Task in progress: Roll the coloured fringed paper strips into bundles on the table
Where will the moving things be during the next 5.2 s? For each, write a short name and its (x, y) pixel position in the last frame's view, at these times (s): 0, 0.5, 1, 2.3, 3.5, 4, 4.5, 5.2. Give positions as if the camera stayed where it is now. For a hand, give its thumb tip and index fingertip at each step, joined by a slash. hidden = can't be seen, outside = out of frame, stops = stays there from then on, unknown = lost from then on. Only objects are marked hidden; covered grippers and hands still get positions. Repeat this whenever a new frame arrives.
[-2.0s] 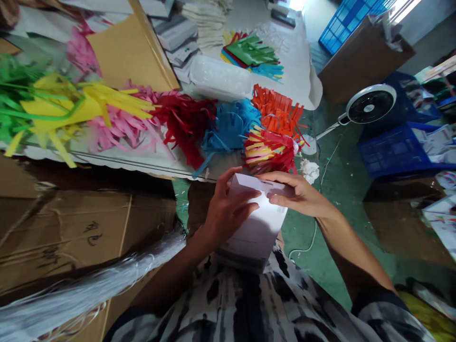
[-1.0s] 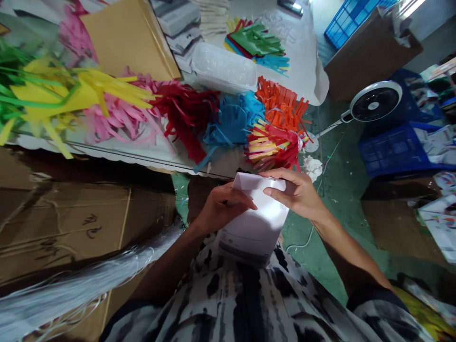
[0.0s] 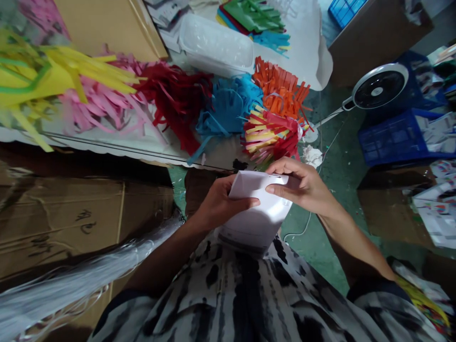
left hand: (261, 202)/(257, 189) (260, 197)/(255, 194) (257, 203)/(255, 198) (258, 199)/(254, 195) (258, 194)/(252, 196) (258, 195)/(253, 191) (257, 184)/(252, 186) (258, 203)/(253, 188)
right hand: (266, 189)/(267, 177) (270, 190)/(265, 177) (264, 189)/(266, 179) (264, 190)/(263, 179) (264, 187)/(264, 180) (260, 189)/(260, 179) (259, 190)/(258, 181) (260, 186)/(262, 179)

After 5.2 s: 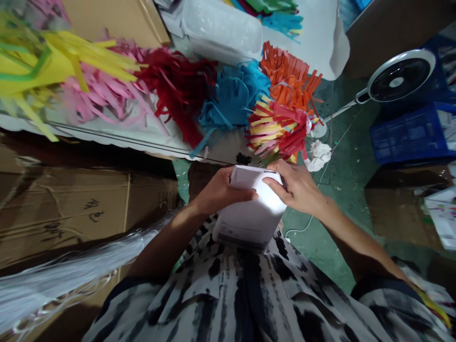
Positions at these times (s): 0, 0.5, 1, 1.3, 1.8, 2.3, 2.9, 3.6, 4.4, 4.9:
left hand: (262, 199)/(256, 183) (262, 192)/(255, 184) (261, 186)/(255, 177) (259, 193)/(255, 183) (256, 198)/(255, 180) (261, 185)/(255, 181) (257, 178)/(250, 178) (243, 174)/(239, 179) (232, 162)/(237, 169) (234, 164)/(242, 168)
right hand: (264, 181)/(266, 174) (260, 180)/(264, 176) (259, 182)/(263, 176) (259, 178)/(264, 175) (260, 183)/(265, 177) (257, 185)/(262, 180) (261, 181)/(270, 182) (275, 184)/(268, 174) (283, 182)/(277, 171) (285, 183)/(278, 172)

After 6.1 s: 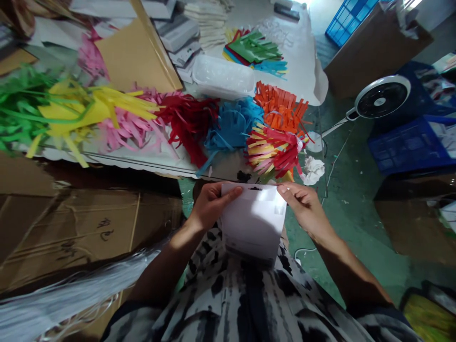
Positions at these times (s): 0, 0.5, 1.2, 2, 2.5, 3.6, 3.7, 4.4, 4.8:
white printed packaging envelope: (252, 223) (257, 216) (255, 206) (258, 212) (259, 218) (252, 222) (251, 220) (228, 177) (233, 169)
left hand: (243, 189)/(242, 192) (253, 192)/(252, 172) (258, 160)/(257, 150) (293, 188)/(294, 166) (289, 193)/(290, 173) (292, 170)/(278, 180) (283, 159)/(272, 169) (171, 89)/(188, 104) (146, 32)/(140, 38)
right hand: (279, 190)/(275, 199) (273, 191)/(275, 197) (283, 158)/(288, 174) (308, 175)/(302, 178) (305, 185)/(300, 180) (288, 190)/(295, 191) (291, 181)/(292, 185) (232, 95)/(230, 104) (234, 77)/(235, 85)

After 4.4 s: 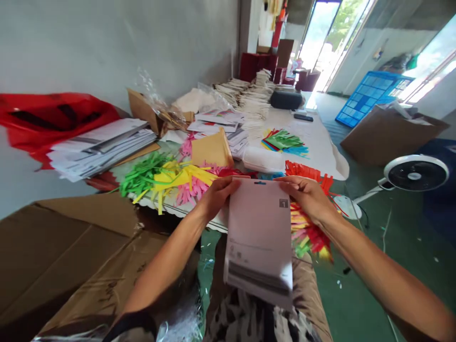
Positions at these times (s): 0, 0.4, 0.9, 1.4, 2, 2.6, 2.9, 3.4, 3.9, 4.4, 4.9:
white printed packaging envelope: (259, 237) (265, 230) stops
tan sticker backing sheet: (212, 150) (213, 148) (201, 125) (186, 143) (246, 189) (272, 193) (270, 205) (287, 224) (278, 237) (276, 246) (276, 236)
left hand: (242, 180)/(245, 184) (224, 142)/(219, 143) (199, 122)/(193, 121) (186, 138)/(182, 133) (248, 123)/(249, 131) (292, 134)/(282, 142) (289, 145)/(284, 151) (303, 180)/(302, 167) (303, 191)/(302, 201) (312, 201)/(304, 210) (310, 200)/(302, 209)
right hand: (278, 184)/(273, 184) (274, 164)/(272, 167) (260, 160)/(255, 159) (205, 174)/(193, 141) (279, 151)/(274, 144) (323, 163)/(319, 156) (323, 179)/(317, 173) (313, 185)/(311, 181) (324, 204)/(314, 201) (315, 205)/(315, 203) (320, 209)/(319, 209)

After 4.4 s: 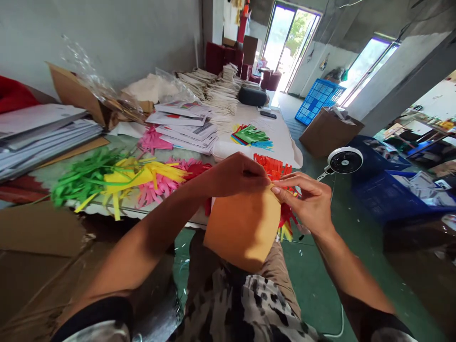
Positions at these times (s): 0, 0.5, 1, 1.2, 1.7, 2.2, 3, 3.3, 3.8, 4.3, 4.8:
tan sticker backing sheet: (244, 226) (243, 218) (243, 223) (249, 238) (243, 225) (242, 230) (233, 225) (229, 233) (162, 190) (166, 190) (166, 190)
left hand: (270, 184)/(265, 193) (269, 183)/(264, 192) (262, 190)/(262, 194) (259, 187)/(263, 191) (261, 188)/(263, 194) (260, 189)/(260, 193) (249, 184)/(250, 189) (246, 185)/(246, 190) (187, 152)/(193, 152) (228, 167)/(222, 169) (229, 177)/(222, 176)
right hand: (273, 188)/(273, 185) (277, 190)/(275, 190) (276, 192)/(272, 193) (275, 191)/(274, 182) (274, 195)/(266, 190) (270, 193)/(266, 191) (259, 190)/(252, 184) (255, 188)/(252, 186) (260, 172)/(260, 172) (239, 171)/(241, 174) (232, 177)/(234, 181)

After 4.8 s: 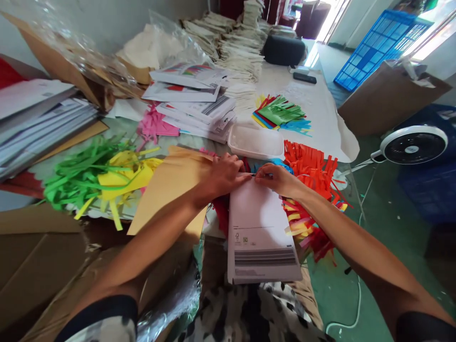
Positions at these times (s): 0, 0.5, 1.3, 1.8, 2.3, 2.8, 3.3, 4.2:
white printed packaging envelope: (260, 226) (261, 227) (251, 222) (263, 312) (282, 239) (316, 325) (282, 281) (275, 294)
left hand: (250, 177)/(241, 174) (250, 177)/(242, 175) (254, 166)/(248, 162) (274, 226)/(273, 167) unknown
right hand: (255, 180)/(257, 184) (256, 180)/(256, 182) (261, 173)/(261, 166) (294, 236)/(293, 212) (324, 236)/(289, 223) (325, 280)/(311, 242) (315, 270)/(302, 249) (318, 325)/(308, 313)

